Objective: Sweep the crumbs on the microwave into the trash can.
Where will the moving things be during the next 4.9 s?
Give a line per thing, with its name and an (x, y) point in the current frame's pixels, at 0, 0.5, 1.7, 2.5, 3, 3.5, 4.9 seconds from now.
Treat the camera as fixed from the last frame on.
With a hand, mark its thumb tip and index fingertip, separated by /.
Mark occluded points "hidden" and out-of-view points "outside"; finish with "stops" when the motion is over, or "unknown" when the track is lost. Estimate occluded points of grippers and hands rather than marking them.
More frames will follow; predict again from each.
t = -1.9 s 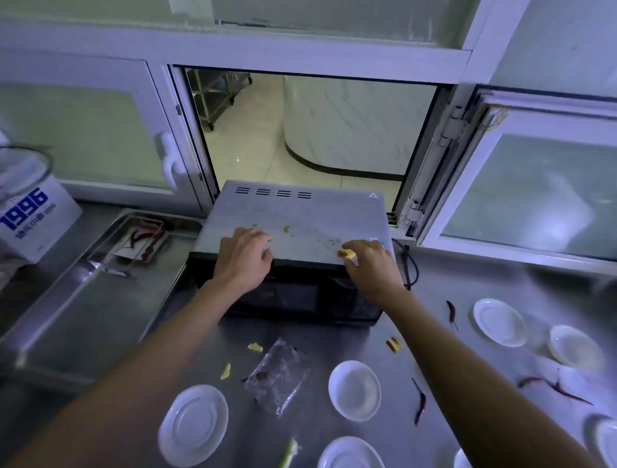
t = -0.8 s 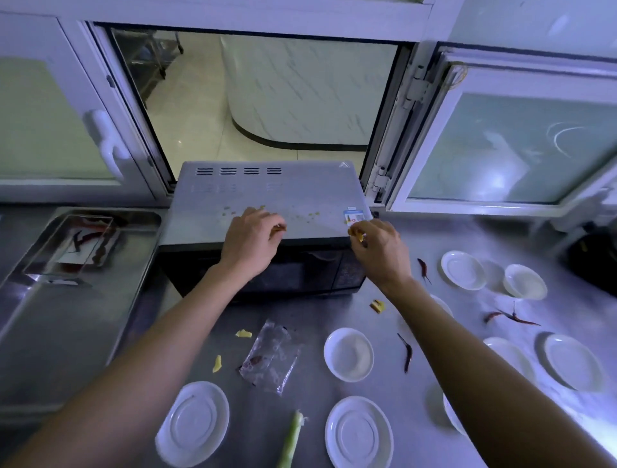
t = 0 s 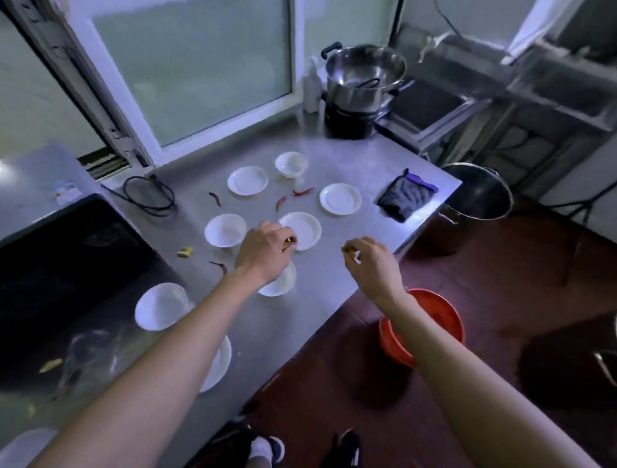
yellow food scrap: (351, 252) (491, 319) (448, 329) hidden hidden hidden hidden
yellow food scrap: (288, 242) (439, 283) (434, 313) hidden hidden hidden hidden
left hand: (293, 243)/(292, 242) (445, 289)/(443, 286) (438, 314)/(438, 313) (426, 318)/(425, 317) (437, 291)/(433, 286) (452, 259)/(444, 251) (221, 283)/(212, 279)
right hand: (348, 254)/(346, 252) (486, 317)/(483, 314) (449, 329)/(446, 328) (441, 329)/(439, 327) (459, 304)/(456, 301) (483, 264)/(474, 255) (258, 256)/(247, 249)

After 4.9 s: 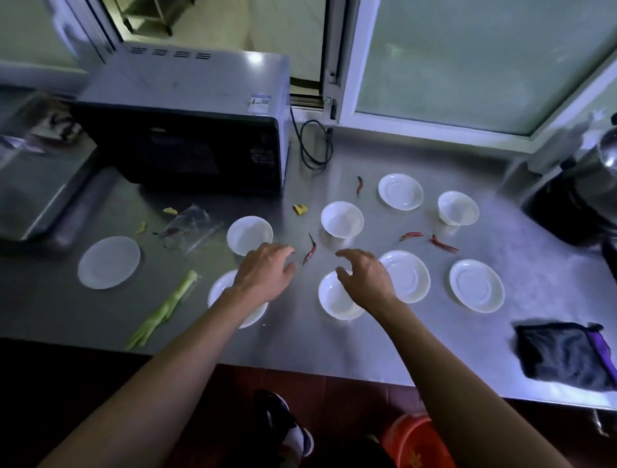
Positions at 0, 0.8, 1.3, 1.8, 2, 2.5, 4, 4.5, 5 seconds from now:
yellow and brown food scrap: (300, 208) (300, 208) (295, 210) (290, 212) (288, 212) (233, 216) (199, 225) (247, 232) (384, 353)
yellow food scrap: (171, 210) (171, 210) (171, 210) (171, 210) (171, 210) (171, 210) (170, 210) (219, 216) (347, 312)
left hand: (293, 262)/(290, 252) (267, 208)/(267, 199) (261, 201)/(262, 196) (258, 207)/(259, 203) (255, 212)/(256, 207) (188, 222)/(193, 215) (163, 212)/(166, 210) (214, 219)/(218, 216) (340, 312)/(348, 312)
right hand: (341, 268)/(338, 253) (297, 210)/(295, 196) (298, 210)/(297, 209) (294, 210)/(292, 212) (291, 210)/(285, 207) (234, 214)/(227, 212) (197, 226)/(194, 220) (246, 230)/(243, 225) (380, 354)/(380, 342)

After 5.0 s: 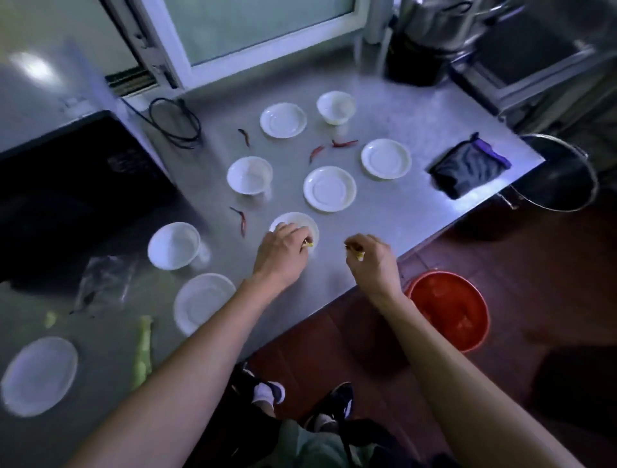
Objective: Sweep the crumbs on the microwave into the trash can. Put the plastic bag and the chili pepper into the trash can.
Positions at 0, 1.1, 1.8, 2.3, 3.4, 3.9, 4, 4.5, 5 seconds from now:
yellow and brown food scrap: (356, 252) (485, 316) (452, 322) hidden hidden hidden hidden hidden hidden
yellow food scrap: (308, 243) (461, 279) (441, 307) (442, 309) hidden hidden hidden hidden hidden
left hand: (302, 247)/(308, 242) (459, 279)/(462, 278) (440, 306)/(442, 306) (439, 308)/(441, 306) (479, 290)/(478, 280) (491, 245)/(482, 227) (477, 234)/(466, 217) (335, 256)/(325, 235) (120, 349)/(112, 338)
right hand: (353, 255)/(347, 246) (484, 316)/(481, 308) (451, 323)/(449, 317) (449, 317)/(450, 312) (503, 306)/(498, 300) (541, 253)/(537, 238) (526, 239)/(521, 221) (366, 238)/(358, 215) (171, 310)/(163, 284)

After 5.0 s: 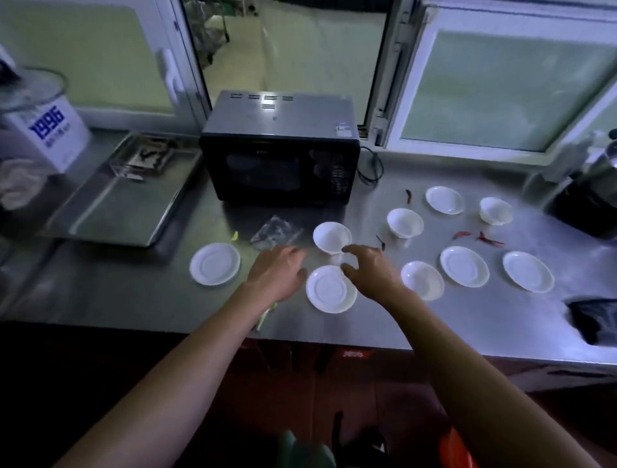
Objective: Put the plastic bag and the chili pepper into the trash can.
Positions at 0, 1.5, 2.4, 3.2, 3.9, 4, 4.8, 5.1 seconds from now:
clear plastic bag: (276, 233) (273, 234) (274, 232) (297, 228) (461, 332) (503, 368) outside outside
left hand: (305, 267)/(300, 260) (233, 233)/(234, 230) (231, 238)/(236, 238) (261, 222)/(266, 223) (403, 291)/(412, 298) (431, 314)/(439, 323) (577, 435)/(582, 441) (589, 433)/(590, 438)
right hand: (344, 264)/(344, 248) (267, 255)/(273, 232) (275, 250)/(273, 238) (297, 243)/(301, 230) (456, 351)/(464, 340) (489, 376)/(486, 376) outside outside

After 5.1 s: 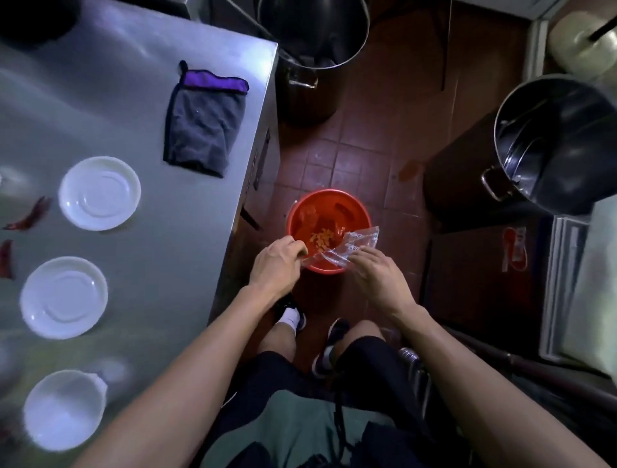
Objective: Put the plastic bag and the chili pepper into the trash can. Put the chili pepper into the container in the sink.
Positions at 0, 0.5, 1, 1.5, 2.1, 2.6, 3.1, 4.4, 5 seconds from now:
clear plastic bag: (349, 247) (344, 242) (328, 240) (328, 243) (318, 239) (318, 239) (318, 239) (318, 239) hidden
left hand: (301, 255)/(305, 253) (311, 238)/(316, 236) (310, 236)/(315, 235) (315, 239)/(320, 238) (325, 239)/(329, 238) (325, 240)/(326, 237) (321, 237)/(317, 232) (197, 292)/(171, 271) outside
right hand: (358, 275)/(352, 263) (359, 241)/(352, 238) (342, 233)/(334, 231) (340, 237)/(332, 234) (342, 243)/(335, 239) (342, 241)/(336, 237) (344, 239)/(339, 233) (250, 240)/(236, 230) (106, 450)/(89, 425)

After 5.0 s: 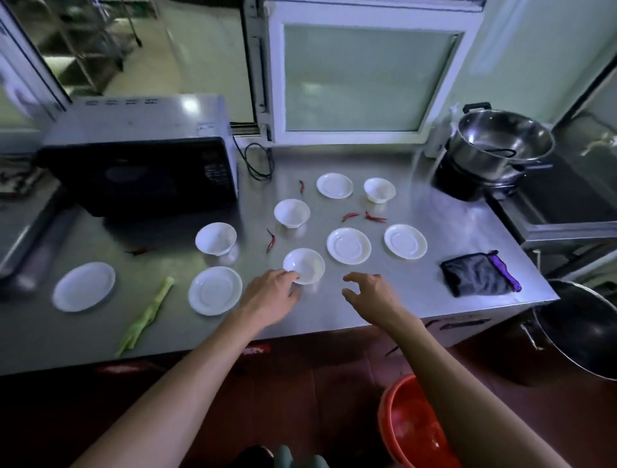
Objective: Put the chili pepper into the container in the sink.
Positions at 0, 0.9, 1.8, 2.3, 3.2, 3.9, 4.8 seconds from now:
short red chili pepper: (349, 216) (349, 216) (351, 213) (350, 217) (235, 228) (6, 336) outside
long-stemmed red chili pepper: (375, 218) (375, 218) (369, 215) (369, 216) (265, 216) (60, 287) (29, 233)
left hand: (298, 288)/(297, 276) (322, 222)/(321, 219) (346, 213)/(346, 212) (346, 217)/(346, 217) (229, 230)/(234, 229) outside/(3, 338) outside
right hand: (344, 289)/(345, 278) (358, 226)/(356, 221) (375, 217)/(370, 217) (372, 213)/(371, 220) (269, 217)/(265, 216) (65, 289)/(61, 287) (31, 234)/(31, 233)

